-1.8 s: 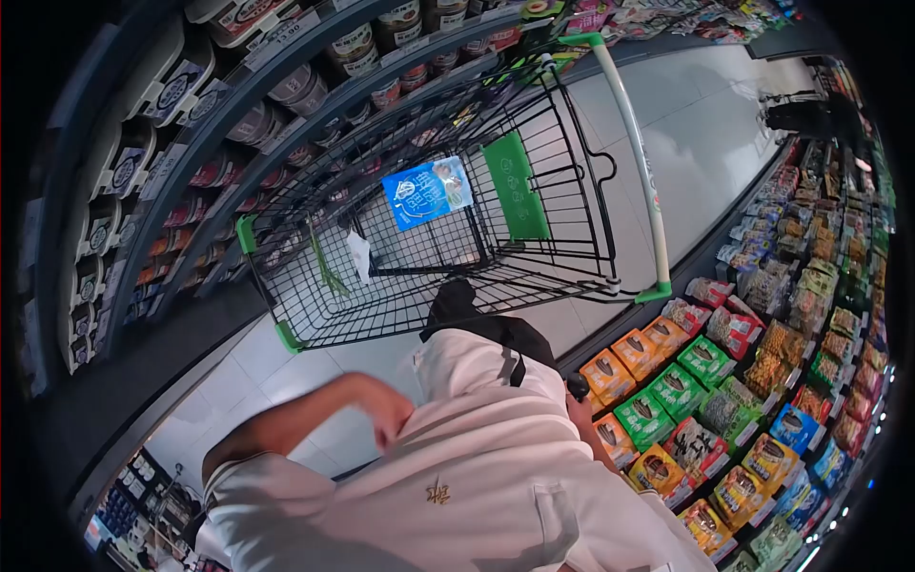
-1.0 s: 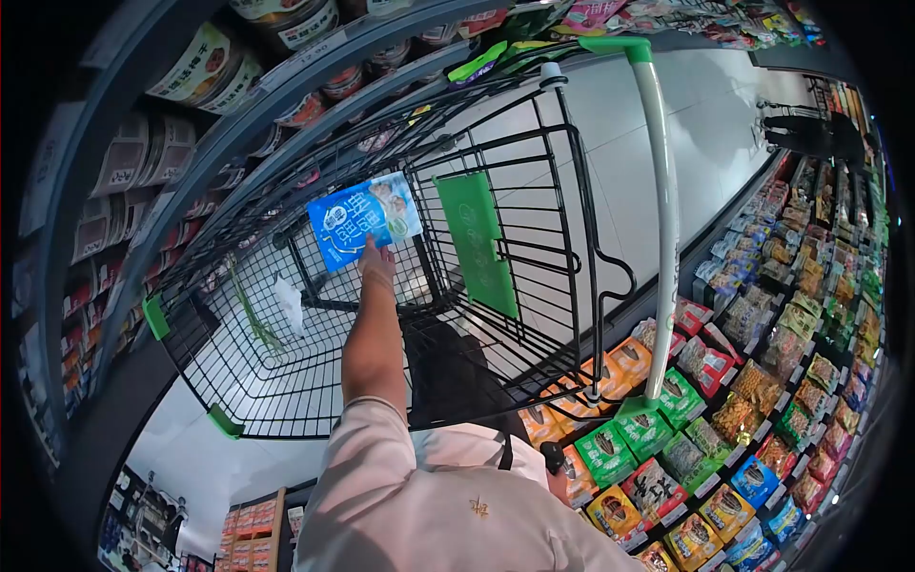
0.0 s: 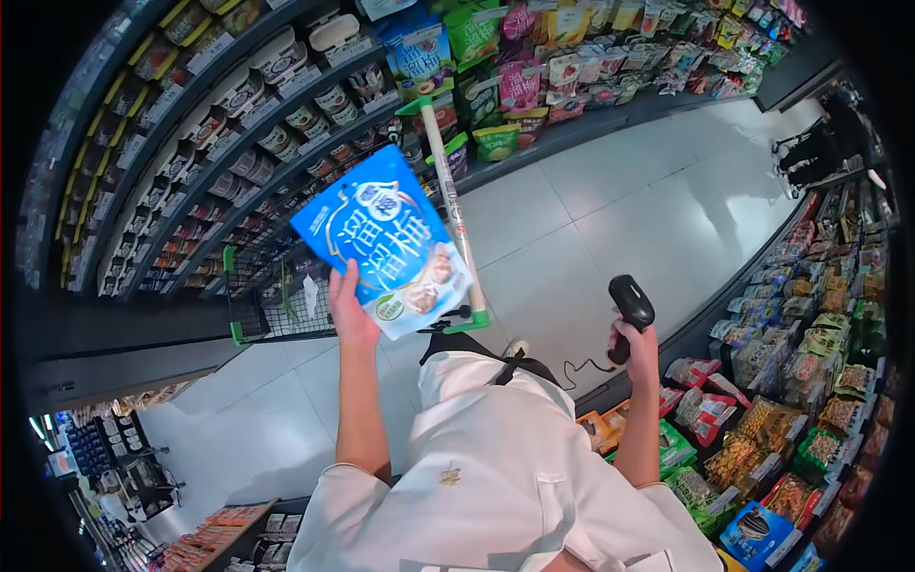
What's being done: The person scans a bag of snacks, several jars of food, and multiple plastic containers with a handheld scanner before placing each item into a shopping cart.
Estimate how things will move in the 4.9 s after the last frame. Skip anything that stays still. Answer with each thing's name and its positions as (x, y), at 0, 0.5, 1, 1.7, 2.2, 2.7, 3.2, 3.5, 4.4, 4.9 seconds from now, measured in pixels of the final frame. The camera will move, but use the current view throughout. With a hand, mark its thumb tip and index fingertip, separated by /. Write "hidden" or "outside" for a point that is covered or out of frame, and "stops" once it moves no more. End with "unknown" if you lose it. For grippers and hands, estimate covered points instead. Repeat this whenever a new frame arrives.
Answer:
blue plum snack bag: (386, 240) (525, 232) (509, 144) (469, 105) (562, 18) (555, 10) outside outside outside outside
black handheld barcode scanner: (631, 305) (599, 253) (547, 190) (603, 92) (645, 41) (621, 20) outside outside outside outside
left hand: (351, 262)/(354, 243) (496, 230)/(503, 219) (514, 138)/(532, 137) (483, 64)/(494, 67) (536, 18)/(539, 21) outside/(534, 4) outside outside outside outside
right hand: (617, 327)/(617, 312) (602, 290)/(592, 266) (572, 210)/(552, 174) (629, 110)/(613, 106) (663, 58)/(631, 35) (634, 34)/(611, 23) (524, 9)/outside (489, 6)/outside outside outside

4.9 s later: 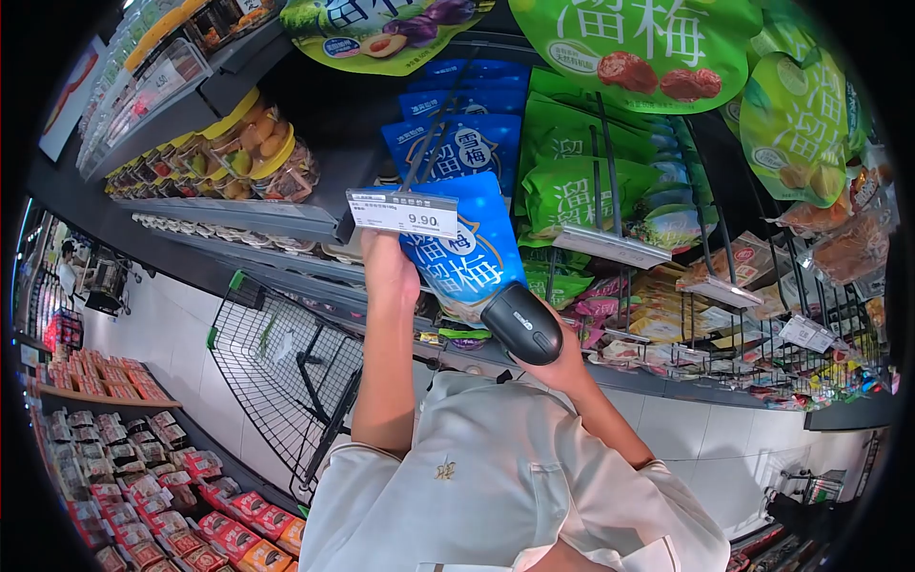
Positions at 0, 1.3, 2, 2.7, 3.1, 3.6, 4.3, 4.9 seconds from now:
blue plum snack bag: (460, 246) (453, 197) stops
black handheld barcode scanner: (522, 325) (480, 327) (379, 402) (344, 428) (286, 410) (231, 400) (281, 404) (322, 353)
shopping cart with green trim: (283, 365) (283, 365) (297, 384) (285, 400) (250, 398) (203, 394) (190, 379) (191, 376)
left hand: (396, 202)/(397, 194) (409, 305)/(396, 294) (366, 457)/(354, 458) (348, 487)/(343, 480) (299, 470)/(294, 467) (238, 441)/(234, 441) (219, 424)/(215, 425) (209, 328)/(192, 295)
right hand: (510, 356)/(523, 294) (464, 359)/(468, 337) (387, 429)/(387, 388) (353, 450)/(347, 424) (295, 431)/(294, 414) (241, 418)/(230, 393) (282, 424)/(290, 411) (310, 375)/(319, 367)

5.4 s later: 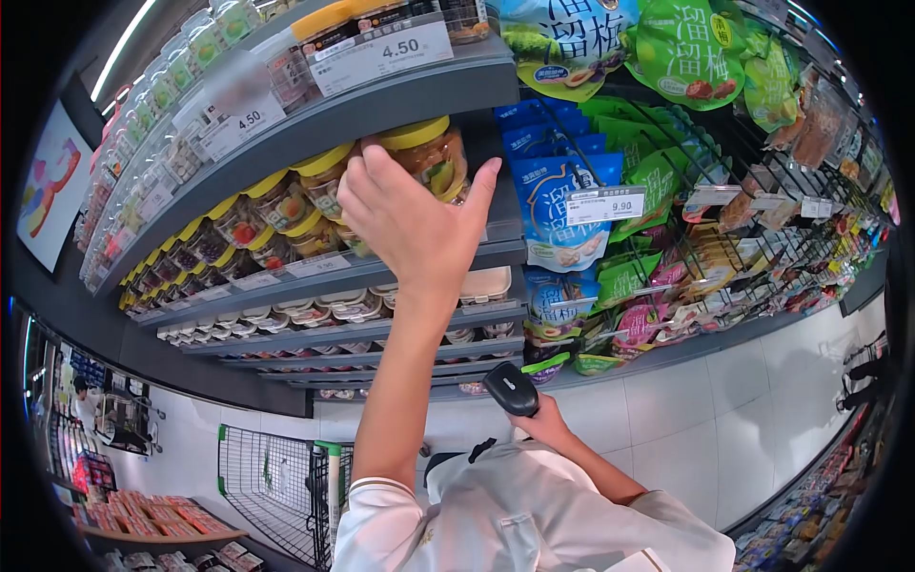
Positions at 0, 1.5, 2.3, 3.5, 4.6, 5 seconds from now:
black handheld barcode scanner: (510, 389) (401, 471) (332, 498) (306, 457) (308, 456) (310, 468)
shopping cart with green trim: (283, 489) (283, 489) (283, 489) (255, 464) stops
yellow-lidded jar of yellow fruit: (427, 157) (363, 459) (333, 486) (312, 468) (334, 457) (334, 459)
left hand: (483, 167)/(371, 142) (315, 472)/(353, 441) (304, 504)/(311, 476) (310, 467)/(298, 465) (327, 460)/(325, 461) (249, 426)/(252, 434)
right hand: (508, 416)/(511, 403) (399, 502)/(383, 456) (336, 526)/(330, 502) (303, 472)/(305, 464) (304, 471)/(308, 472) (315, 486)/(322, 477)

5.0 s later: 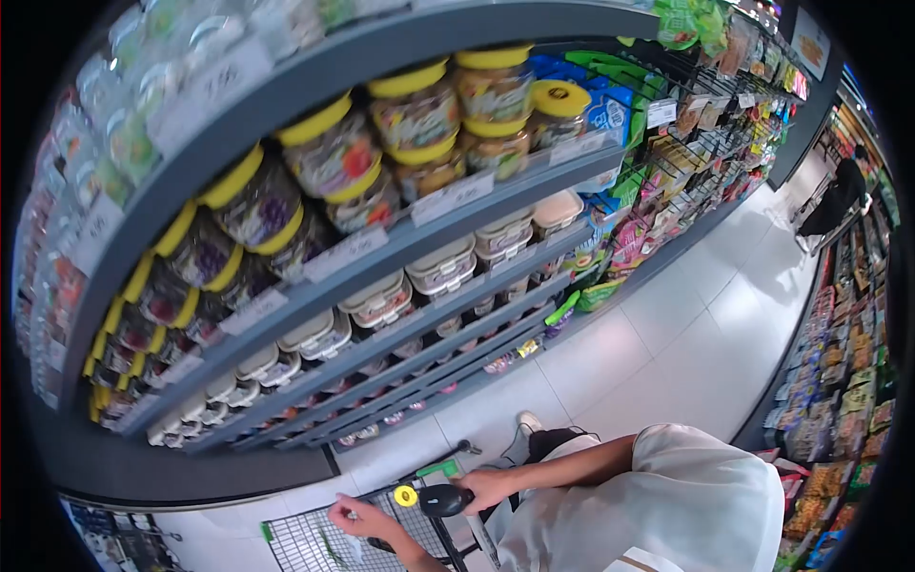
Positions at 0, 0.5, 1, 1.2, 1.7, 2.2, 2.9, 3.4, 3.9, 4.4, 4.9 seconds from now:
black handheld barcode scanner: (445, 500) (538, 385) (561, 357) (574, 333) (675, 261) (575, 372) (413, 469) (398, 501) (420, 495) stops
shopping cart with green trim: (365, 541) (360, 561) (360, 561) (360, 561) (360, 561) (360, 561) (360, 561) (332, 566) (330, 546) stops
yellow-lidded jar of yellow fruit: (495, 86) (495, 86) (502, 83) (510, 88) (571, 247) (482, 399) (387, 509) (368, 539) (375, 515) (384, 506) (384, 506)
left hand: (338, 497)/(347, 505) (563, 131)/(507, 79) (547, 110)/(513, 51) (552, 116)/(521, 53) (614, 316)/(519, 223) (474, 413)/(457, 360) (413, 511)/(372, 498) (372, 543)/(363, 533) (378, 514)/(378, 516) (388, 504)/(384, 504) (380, 522)/(383, 528)
right hand: (467, 515)/(462, 502) (547, 415)/(538, 401) (567, 388)/(556, 373) (575, 367)/(563, 350) (668, 302)/(631, 227) (588, 414)/(559, 379) (431, 496)/(415, 481) (412, 520)/(401, 507) (429, 513)/(423, 504) (428, 516)/(421, 502) (426, 514)/(426, 509)

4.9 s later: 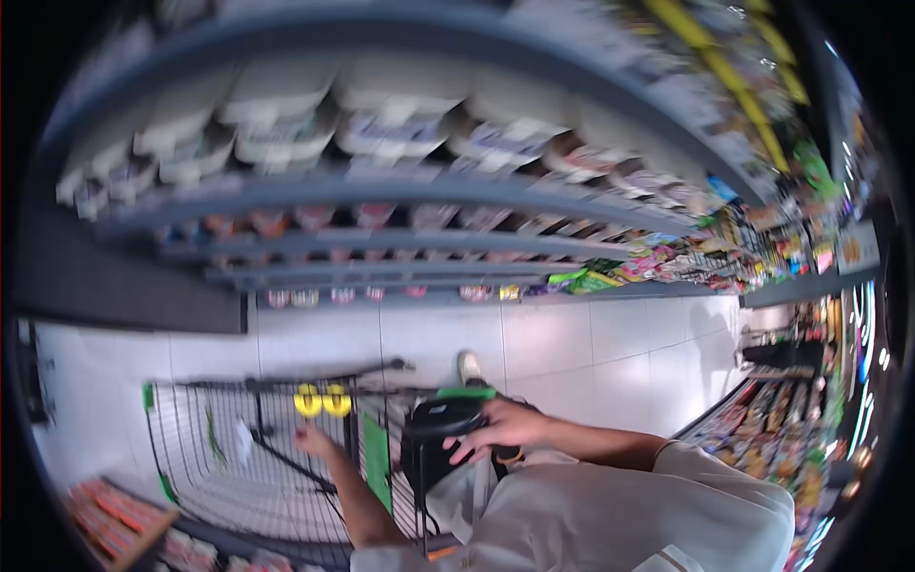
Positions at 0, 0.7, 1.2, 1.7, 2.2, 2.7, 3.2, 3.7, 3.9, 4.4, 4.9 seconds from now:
black handheld barcode scanner: (446, 419) (555, 385) (637, 328) (633, 326) (711, 300) (769, 315) (733, 345) (689, 416) (675, 432) (648, 373) (641, 344)
shopping cart with green trim: (293, 458) (358, 516) stops
yellow-lidded jar of brown dried fruit: (793, 104) (793, 104) (798, 109) (793, 108) (831, 166) (751, 300) (658, 371) (567, 428) (564, 440) (528, 411) (590, 401)
left hand: (300, 421)/(299, 428) (784, 236)/(814, 191) (793, 139)/(824, 104) (785, 135)/(815, 103) (811, 192)/(854, 169) (754, 343)/(776, 270) (665, 389)/(616, 343) (551, 455)/(566, 364) (539, 468)/(568, 370) (487, 429)/(505, 357) (600, 430)/(559, 364)
right hand: (464, 443)/(449, 435) (566, 415)/(551, 403) (639, 360)/(624, 352) (636, 357)/(621, 349) (708, 329)/(699, 316) (763, 353)/(756, 321) (728, 391)/(707, 340) (702, 442)/(690, 413) (693, 453)/(681, 428) (661, 426)/(634, 396) (648, 392)/(627, 362)

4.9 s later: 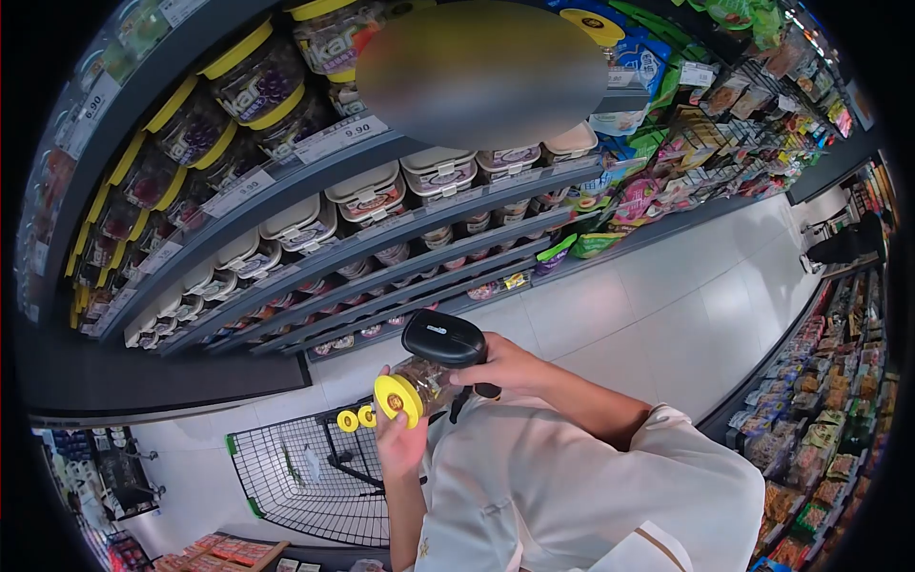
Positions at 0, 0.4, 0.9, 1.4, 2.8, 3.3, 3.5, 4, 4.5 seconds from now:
black handheld barcode scanner: (443, 339) (417, 370) (391, 411) (385, 416) (365, 444) (388, 415) (410, 404) (425, 384) (472, 293)
shopping cart with green trim: (315, 472) (315, 472) (282, 470) (268, 451) (270, 478) (273, 476) (286, 466) (308, 454) (348, 416)
yellow-lidded jar of brown dried fruit: (412, 393) (406, 425) (353, 446) (368, 421) (326, 440) hidden hidden hidden hidden
yellow-lidded jar with red fruit label: (336, 34) (336, 34) (336, 34) (336, 34) (336, 34) (343, 26) (347, 26) (340, 36) (344, 144)
left hand: (405, 416)/(387, 367) (393, 441)/(393, 413) (348, 448)/(348, 447) (363, 420)/(359, 419) (284, 338)/(266, 320) (394, 55)/(302, 14) (407, 41)/outside (405, 43)/(317, 3) (436, 196)/(289, 165)
right hand: (454, 382)/(437, 357) (436, 405)/(419, 390) (405, 436)/(395, 427) (392, 442)/(382, 428) (391, 458)/(373, 442) (424, 428)/(402, 414) (443, 418)/(424, 402) (460, 400)/(439, 383) (497, 334)/(455, 309)

